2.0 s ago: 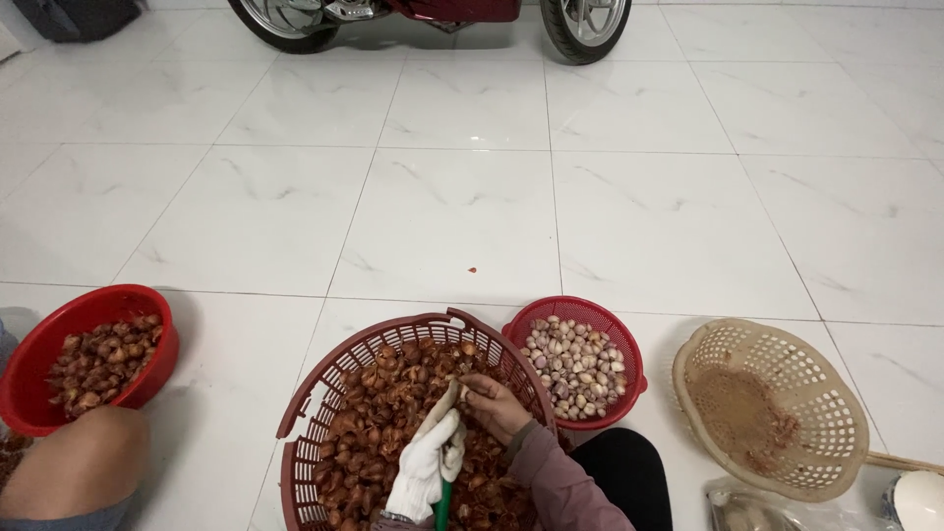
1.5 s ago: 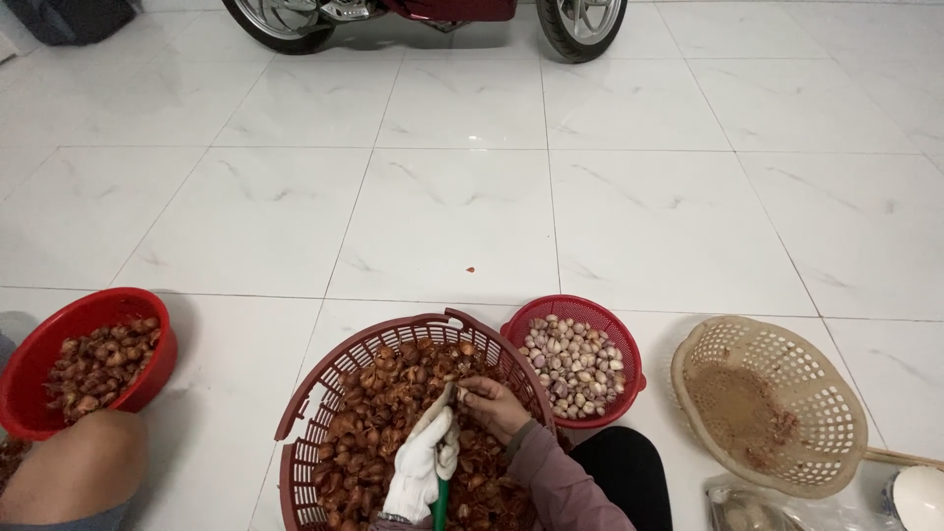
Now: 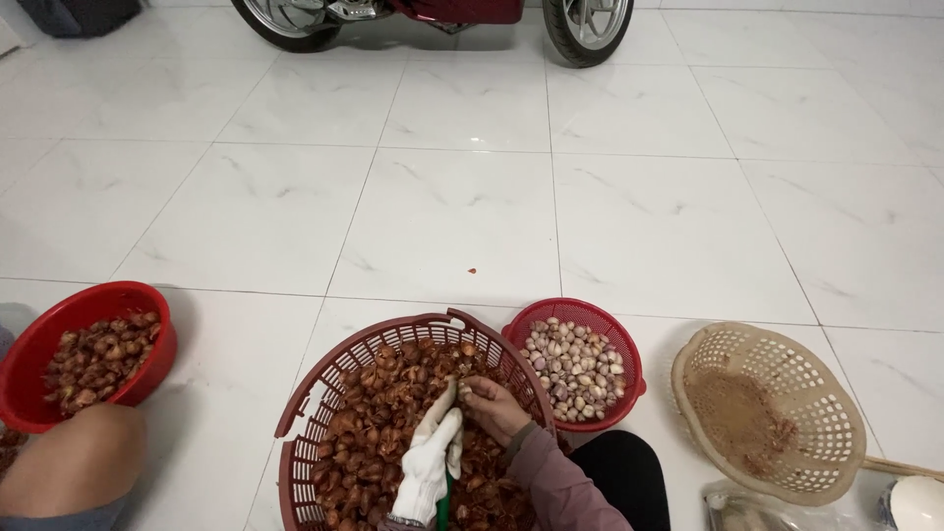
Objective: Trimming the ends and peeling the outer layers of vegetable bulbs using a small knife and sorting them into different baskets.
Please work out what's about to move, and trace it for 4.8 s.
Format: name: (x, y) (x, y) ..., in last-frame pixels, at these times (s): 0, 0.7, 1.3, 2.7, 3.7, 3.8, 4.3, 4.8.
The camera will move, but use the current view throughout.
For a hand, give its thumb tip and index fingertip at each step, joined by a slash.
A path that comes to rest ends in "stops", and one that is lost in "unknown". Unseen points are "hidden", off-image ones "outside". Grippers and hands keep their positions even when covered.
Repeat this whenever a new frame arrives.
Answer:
small green-handled knife: (445, 463) (432, 461) (447, 463) (424, 449) (444, 466) (447, 468) (454, 466) (446, 465)
left hand: (455, 415)/(452, 382) (435, 408)/(428, 392) (461, 416)/(449, 376) (412, 409)/(404, 389) (457, 416)/(444, 384) (458, 413)/(443, 388) (440, 406)/(446, 393) (463, 417)/(446, 382)
right hand: (466, 396)/(460, 381) (454, 405)/(455, 396) (468, 391)/(462, 378) (499, 368)/(495, 355) (468, 392)/(462, 380) (462, 403)/(461, 390) (468, 400)/(453, 382) (465, 397)/(463, 383)

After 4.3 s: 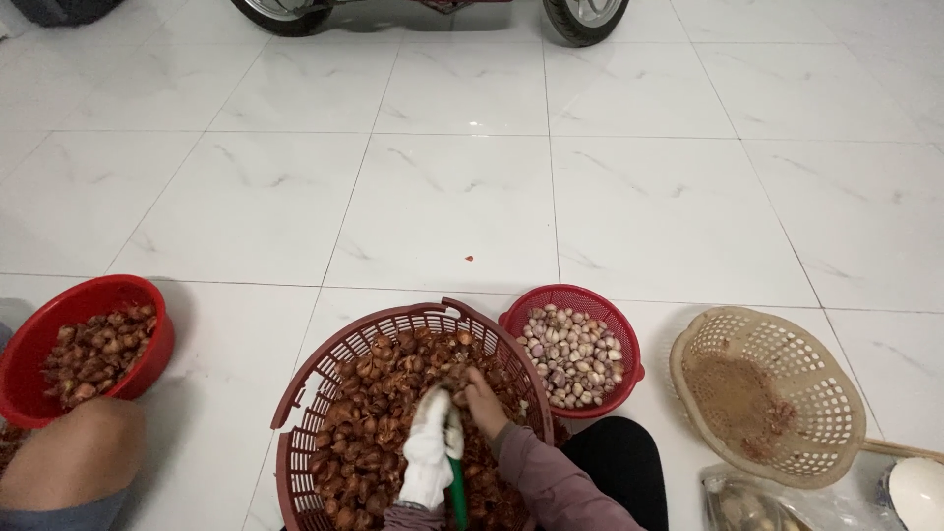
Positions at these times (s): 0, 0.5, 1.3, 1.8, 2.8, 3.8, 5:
left hand: (438, 396)/(444, 383) (461, 406)/(444, 371) (445, 391)/(449, 386) (452, 401)/(454, 386) (460, 409)/(442, 369) (433, 396)/(435, 387) (443, 403)/(439, 376)

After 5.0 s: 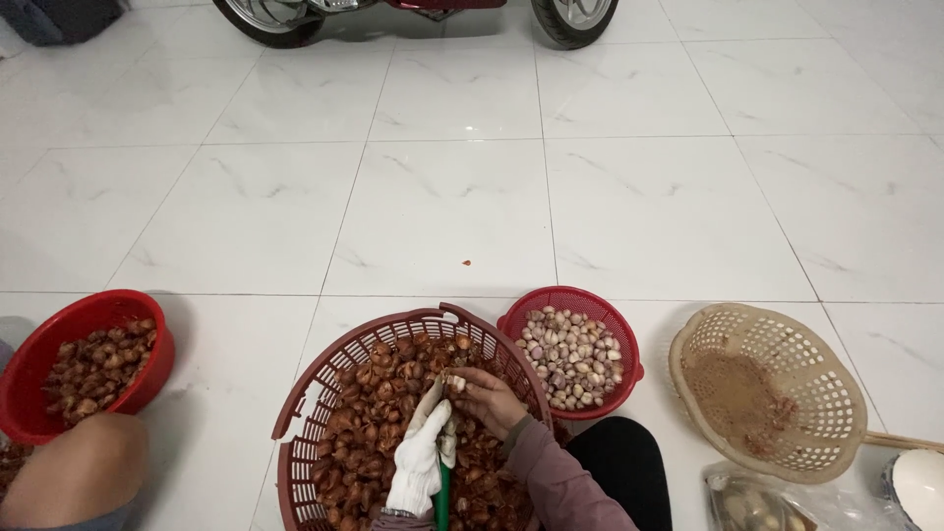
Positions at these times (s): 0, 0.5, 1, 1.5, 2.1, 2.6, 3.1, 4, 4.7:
small green-handled knife: (443, 457) (435, 453) (414, 452) (430, 454) (446, 463) (448, 464) (434, 452) (441, 462) (447, 458)
small shallot: hidden hidden hidden (450, 390) (455, 388) (453, 397) (475, 378) (453, 392) (457, 385)
left hand: (441, 407)/(438, 380) (429, 402)/(408, 379) (399, 404)/(372, 380) (431, 406)/(420, 367) (451, 411)/(442, 376) (433, 397)/(439, 390) (405, 391)/(420, 385) (448, 400)/(445, 393) (458, 411)/(444, 378)
right hand: (467, 387)/(454, 370) (467, 384)/(459, 364) (444, 449)/(433, 440) (452, 387)/(443, 376) (460, 382)/(457, 375) (454, 406)/(454, 403) (465, 382)/(467, 367) (454, 406)/(449, 390) (467, 388)/(463, 378)

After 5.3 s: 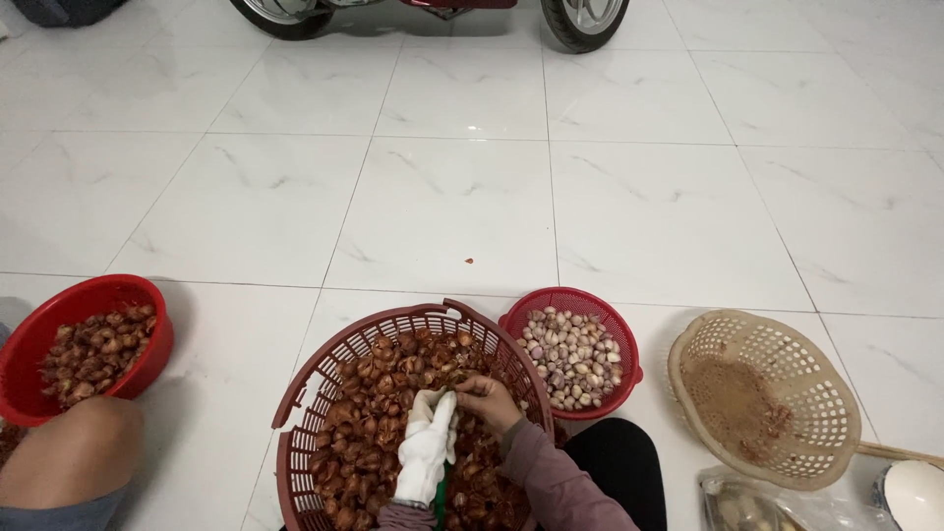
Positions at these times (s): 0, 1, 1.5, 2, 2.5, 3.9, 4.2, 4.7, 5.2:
small green-handled knife: (443, 460) (446, 457) (455, 457) (448, 453) (446, 455) (438, 454) (429, 450) (394, 433) (414, 441)
small shallot: (456, 391) (456, 380) (457, 389) (461, 384) (462, 382) (455, 384) (512, 341) hidden hidden
left hand: (449, 396)/(450, 394) (457, 408)/(444, 372) (447, 399)/(450, 380) (446, 405)/(450, 375) (454, 411)/(456, 378) (443, 404)/(436, 377) (423, 397)/(408, 375) (390, 402)/(375, 382) (401, 399)/(386, 369)
right hand: (456, 396)/(456, 392) (465, 386)/(460, 369) (459, 400)/(456, 393) (466, 389)/(460, 366) (468, 384)/(458, 367) (466, 388)/(459, 367) (505, 362)/(504, 338) (433, 443)/(424, 438) (448, 418)/(434, 385)

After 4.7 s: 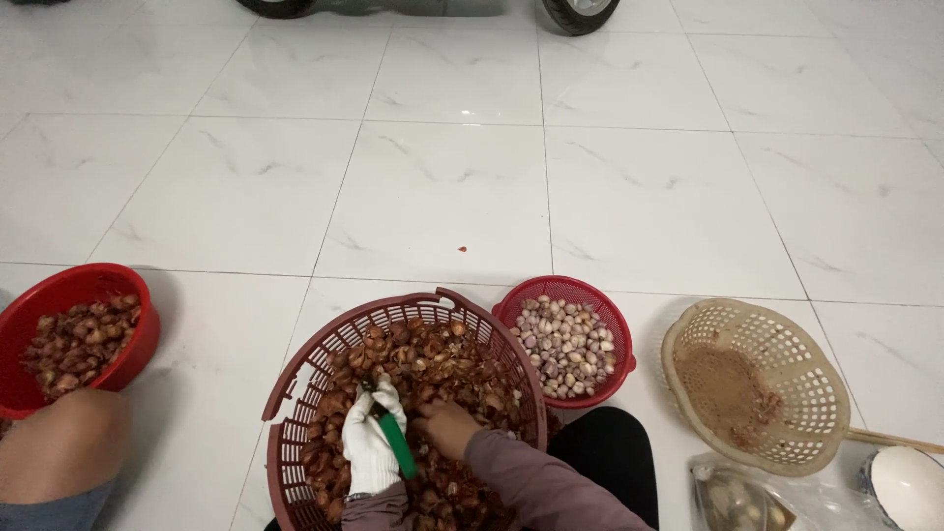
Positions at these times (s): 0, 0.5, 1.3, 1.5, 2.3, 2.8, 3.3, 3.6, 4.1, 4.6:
small green-handled knife: (386, 423) (406, 431) (440, 445) (447, 448) (441, 444) (450, 448) (446, 442) (442, 447) (421, 433) (441, 433)
small shallot: hidden (436, 387) (443, 376) (445, 376) (456, 366) (452, 371) (450, 375) (451, 374) (446, 375) (453, 373)
left hand: (382, 393)/(367, 372) (392, 390)/(378, 360) (434, 388)/(436, 374) (436, 387)/(437, 378) (454, 394)/(440, 359) (445, 382)/(443, 375) (429, 379)/(437, 379) (441, 386)/(445, 375) (416, 386)/(388, 363) (455, 396)/(442, 367)
right hand: (426, 433)/(417, 427) (440, 408)/(427, 376) (446, 382)/(439, 365) (450, 377)/(440, 369) (460, 372)/(459, 355) (451, 378)/(453, 372) (458, 373)/(451, 363) (462, 374)/(448, 361) (456, 376)/(446, 359) (454, 378)/(452, 368)

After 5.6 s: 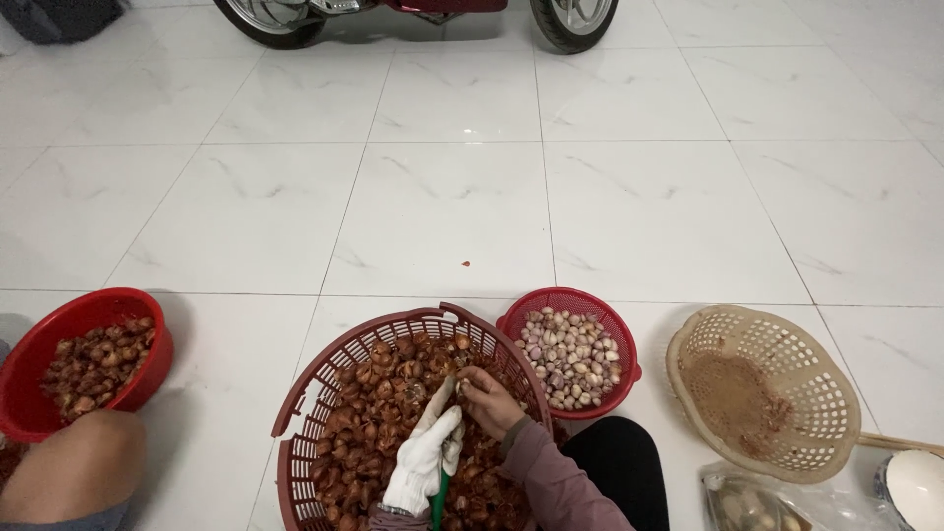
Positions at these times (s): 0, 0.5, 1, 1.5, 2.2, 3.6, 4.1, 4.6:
small green-handled knife: (444, 457) (440, 457) (428, 450) (434, 453) (436, 454) (415, 449) (411, 449) (432, 453)
left hand: (453, 413)/(449, 378) (450, 413)/(446, 378) (421, 397)/(410, 375) (442, 403)/(427, 376) (424, 402)/(423, 381) (397, 399)/(385, 378) (390, 399)/(378, 381) (447, 413)/(433, 378)
right hand: (462, 389)/(459, 374) (458, 393)/(452, 376) (465, 386)/(453, 369) (459, 394)/(457, 364) (457, 394)/(449, 372) (448, 416)/(439, 412) (435, 452)/(430, 447) (454, 390)/(449, 370)

